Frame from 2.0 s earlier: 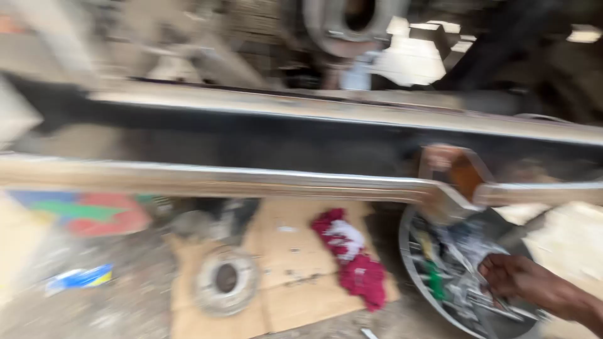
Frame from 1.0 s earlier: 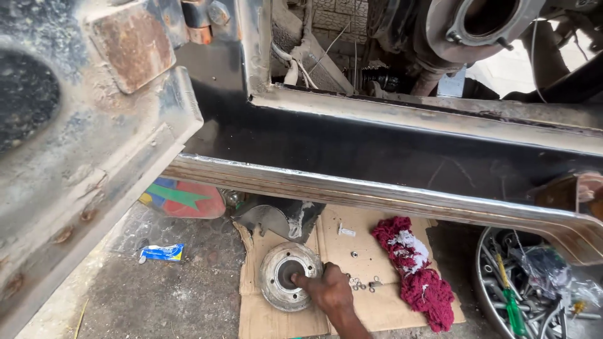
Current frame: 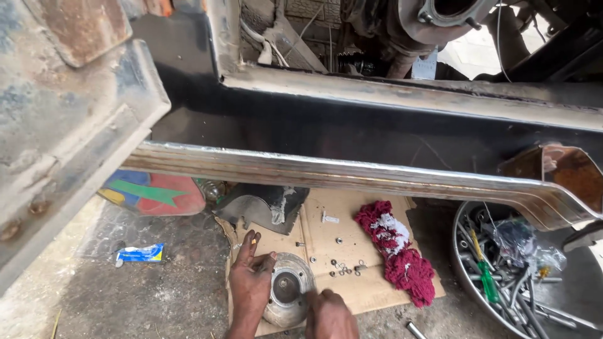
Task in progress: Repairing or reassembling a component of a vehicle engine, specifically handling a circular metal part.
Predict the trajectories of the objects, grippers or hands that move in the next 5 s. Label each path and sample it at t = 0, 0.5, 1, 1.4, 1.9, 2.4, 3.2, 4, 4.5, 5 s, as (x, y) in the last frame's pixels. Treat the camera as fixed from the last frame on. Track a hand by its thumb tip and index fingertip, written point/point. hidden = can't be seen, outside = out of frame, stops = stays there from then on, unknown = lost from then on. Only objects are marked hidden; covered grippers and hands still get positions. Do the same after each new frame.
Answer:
thin metal scraper blade: (303, 296) (300, 294) (302, 287) (302, 286) (300, 288) (291, 292) (291, 308) (283, 300) (280, 303) (281, 298)
left hand: (273, 255)/(250, 231) (278, 252)/(254, 229) (278, 249)/(253, 227) (279, 248)/(254, 224) (280, 254)/(253, 229) (288, 258)/(260, 224) (290, 258)/(268, 224) (285, 255)/(262, 224) (273, 256)/(247, 228) (268, 261)/(246, 234)
right hand: (312, 305)/(306, 294) (301, 303)/(300, 291) (308, 298)/(307, 286) (309, 296)/(308, 284) (312, 299)/(306, 284) (308, 304)/(298, 301) (300, 313)/(294, 304) (290, 310)/(286, 302) (282, 306)/(279, 295) (281, 306)/(282, 294)

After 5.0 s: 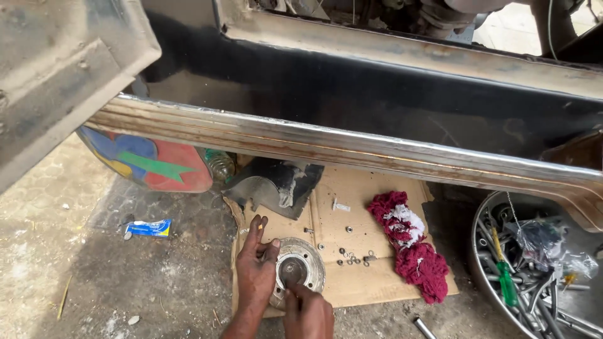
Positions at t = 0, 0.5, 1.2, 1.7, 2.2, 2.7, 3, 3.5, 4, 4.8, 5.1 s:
round metal pulley hub: (295, 271) (297, 264) (296, 264) (297, 271) (297, 268) (300, 259) (293, 272) (287, 271) (299, 273) stops
thin metal scraper blade: (289, 282) (288, 278) (287, 272) (311, 266) (314, 271) (292, 271) hidden hidden hidden hidden hidden
left hand: (277, 244)/(256, 215) (275, 244)/(256, 216) (274, 243)/(254, 214) (282, 242)/(258, 214) (282, 237)/(259, 212) (301, 236)/(280, 196) (275, 222)/(270, 208) (260, 213)/(256, 206) (302, 237)/(281, 204) (307, 247)/(294, 203) (308, 247)/(296, 205)
right hand: (288, 290)/(290, 278) (287, 283)/(289, 272) (287, 274)/(289, 265) (320, 277)/(320, 264) (323, 279)/(317, 267) (303, 284)/(298, 279) (309, 289)/(303, 278) (326, 281)/(326, 269) (306, 293)/(307, 285) stops

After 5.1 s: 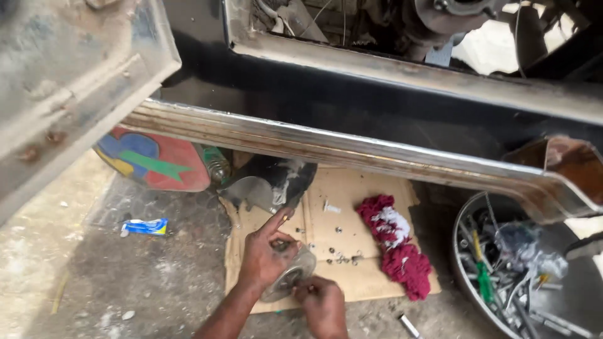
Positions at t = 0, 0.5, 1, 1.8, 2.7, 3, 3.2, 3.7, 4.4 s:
thin metal scraper blade: hidden hidden hidden (305, 279) (286, 295) (283, 298) (288, 294) (284, 297) (282, 294)
left hand: (303, 251)/(293, 210) (290, 243)/(273, 210) (280, 237)/(266, 207) (287, 240)/(272, 206) (278, 240)/(252, 216) stops
right hand: (303, 299)/(300, 293) (296, 298)/(296, 280) (297, 289)/(298, 283) (302, 295)/(302, 288) (285, 304)/(285, 306) (284, 306)/(286, 310) (285, 304)/(288, 309) (288, 298)/(288, 302) (285, 293)/(284, 298)

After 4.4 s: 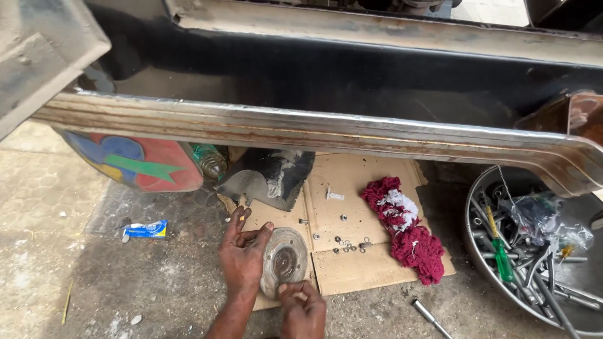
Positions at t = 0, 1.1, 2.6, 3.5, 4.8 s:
round metal pulley hub: (284, 262) (280, 258) (285, 260) (281, 259) (272, 262)
thin metal scraper blade: (281, 285) (284, 281) (295, 278) (293, 266) (287, 272)
right hand: (283, 284)/(283, 289) (291, 282)/(286, 282) (300, 278)/(302, 284) (296, 265)/(297, 266) (294, 275)/(294, 269)

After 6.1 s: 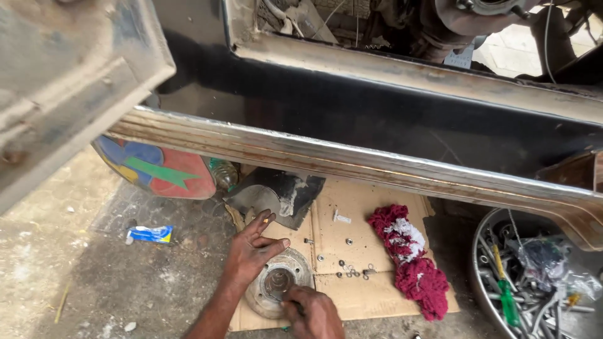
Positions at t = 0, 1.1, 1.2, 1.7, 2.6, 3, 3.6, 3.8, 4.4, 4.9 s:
round metal pulley hub: (279, 282) (279, 280) (279, 280) (278, 281) (278, 276) (276, 275) (271, 279) (269, 281) (266, 279) (266, 276)
thin metal scraper blade: (280, 300) (283, 305) (280, 308) (275, 296) (268, 290) (267, 287) (267, 295) (264, 299) (262, 295) (261, 292)
left hand: (286, 244)/(267, 212) (284, 242)/(268, 211) (285, 242)/(268, 211) (282, 242)/(264, 211) (274, 239)/(255, 211) (267, 237)/(247, 210) (265, 238)/(240, 210) (264, 242)/(245, 213) (255, 241)/(244, 213) (256, 239)/(241, 211)
right hand: (293, 305)/(292, 302) (287, 315)/(284, 313) (291, 312)/(288, 309) (286, 304)/(281, 294) (274, 302)/(273, 292) (272, 297)/(271, 287) (271, 302)/(268, 290) (270, 304)/(266, 295) stops

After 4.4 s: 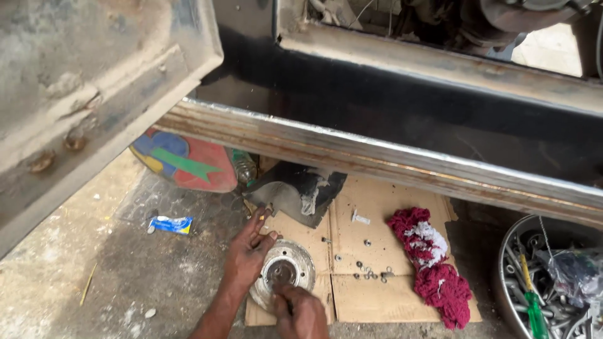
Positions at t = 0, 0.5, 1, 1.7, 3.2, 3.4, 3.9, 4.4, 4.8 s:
thin metal scraper blade: (279, 290) (278, 287) (278, 296) hidden hidden (274, 298) (291, 290) (308, 282) (305, 270)
left hand: (272, 236)/(262, 208) (274, 234)/(260, 205) (272, 234)/(255, 201) (271, 238)/(260, 209) (268, 250)/(250, 223) (262, 253)/(246, 225) (264, 255)/(254, 223) (277, 246)/(263, 211) (281, 242)/(264, 209)
right hand: (282, 297)/(281, 287) (286, 295)/(279, 286) (283, 301)/(281, 292) (280, 293)/(276, 283) (280, 285)/(280, 276) (281, 303)/(280, 292) (285, 287)/(287, 274) (313, 292)/(312, 284) (311, 284)/(311, 277)

